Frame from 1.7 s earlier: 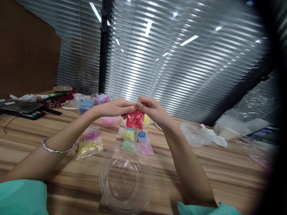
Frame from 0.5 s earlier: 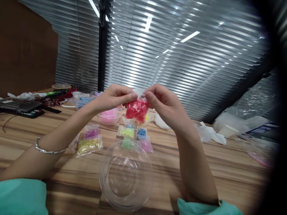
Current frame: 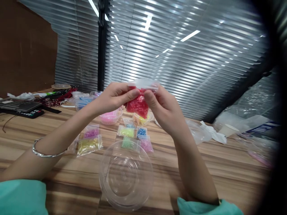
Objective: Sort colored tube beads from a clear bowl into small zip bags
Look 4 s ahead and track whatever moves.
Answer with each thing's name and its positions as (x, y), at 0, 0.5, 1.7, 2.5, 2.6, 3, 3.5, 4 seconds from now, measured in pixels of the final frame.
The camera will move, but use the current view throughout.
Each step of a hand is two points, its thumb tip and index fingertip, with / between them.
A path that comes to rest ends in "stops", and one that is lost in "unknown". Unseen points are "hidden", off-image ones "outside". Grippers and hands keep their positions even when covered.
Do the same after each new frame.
zip bag of red beads: (139, 100) (148, 94) (144, 109) (153, 110) (149, 112) (137, 95) (145, 100) (142, 90)
left hand: (144, 93)/(134, 104) (151, 113)/(136, 117) (154, 105)/(134, 117) (158, 114)/(141, 119) unknown
right hand: (140, 92)/(143, 101) (148, 89)/(146, 98) (157, 97)/(150, 113) (158, 105)/(148, 115) (158, 110)/(145, 120) (142, 101)/(143, 124) (146, 94)/(149, 116) (142, 89)/(143, 113)

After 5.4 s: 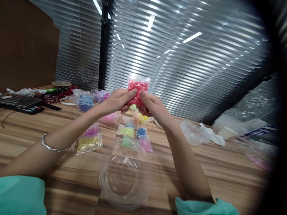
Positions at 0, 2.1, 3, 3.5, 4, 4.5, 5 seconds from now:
zip bag of red beads: (138, 91) (136, 100) (136, 102) (134, 107) (131, 106) (134, 92) (135, 101)
left hand: (142, 92)/(127, 108) (142, 85)/(126, 100) (142, 109)/(128, 116) (140, 104)/(129, 113) (139, 94)/(128, 107) (141, 93)/(126, 110) (140, 93)/(129, 108)
right hand: (138, 91)/(140, 109) (131, 95)/(134, 111) (137, 93)/(140, 105) (131, 111)/(141, 120) (134, 99)/(139, 111) (137, 91)/(141, 108) (134, 95)/(141, 113)

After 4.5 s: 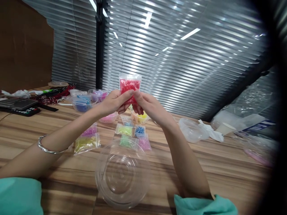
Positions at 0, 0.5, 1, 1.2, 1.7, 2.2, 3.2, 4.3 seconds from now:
zip bag of red beads: (130, 90) (130, 99) (137, 95) (137, 99) (129, 94) (136, 98) (142, 89) (132, 104)
left hand: (136, 91)/(122, 109) (136, 91)/(125, 107) (143, 101)/(124, 112) (140, 102)/(125, 115) (131, 81)/(121, 103) (139, 97)/(122, 113) (142, 98)/(122, 112) (138, 97)/(127, 110)
right hand: (132, 89)/(138, 106) (128, 93)/(137, 111) (137, 85)/(143, 102) (136, 87)/(142, 103) (123, 101)/(133, 121) (137, 84)/(148, 105) (139, 84)/(144, 108) (133, 94)/(138, 104)

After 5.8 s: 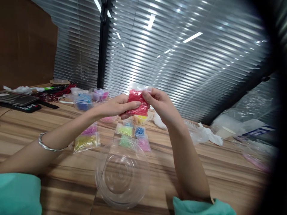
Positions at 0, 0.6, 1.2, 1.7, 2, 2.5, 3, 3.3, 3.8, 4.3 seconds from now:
zip bag of red beads: (139, 101) (136, 98) (138, 103) (133, 98) (139, 93) (140, 106) (135, 91) (135, 90) (144, 86) (140, 101)
left hand: (143, 105)/(128, 116) (138, 90)/(126, 104) (142, 96)/(128, 107) (139, 85)/(123, 100) (142, 93)/(128, 105) (143, 112)/(128, 118) (137, 84)/(125, 106) (138, 85)/(127, 106) (141, 103)/(135, 112) (141, 111)/(127, 118)
right hand: (140, 91)/(145, 102) (132, 99)/(136, 108) (138, 92)/(138, 103) (127, 105)/(131, 113) (138, 90)/(139, 101) (142, 93)/(150, 103) (134, 96)/(142, 113) (131, 100)/(138, 114) (136, 95)/(145, 113) (134, 96)/(137, 109)

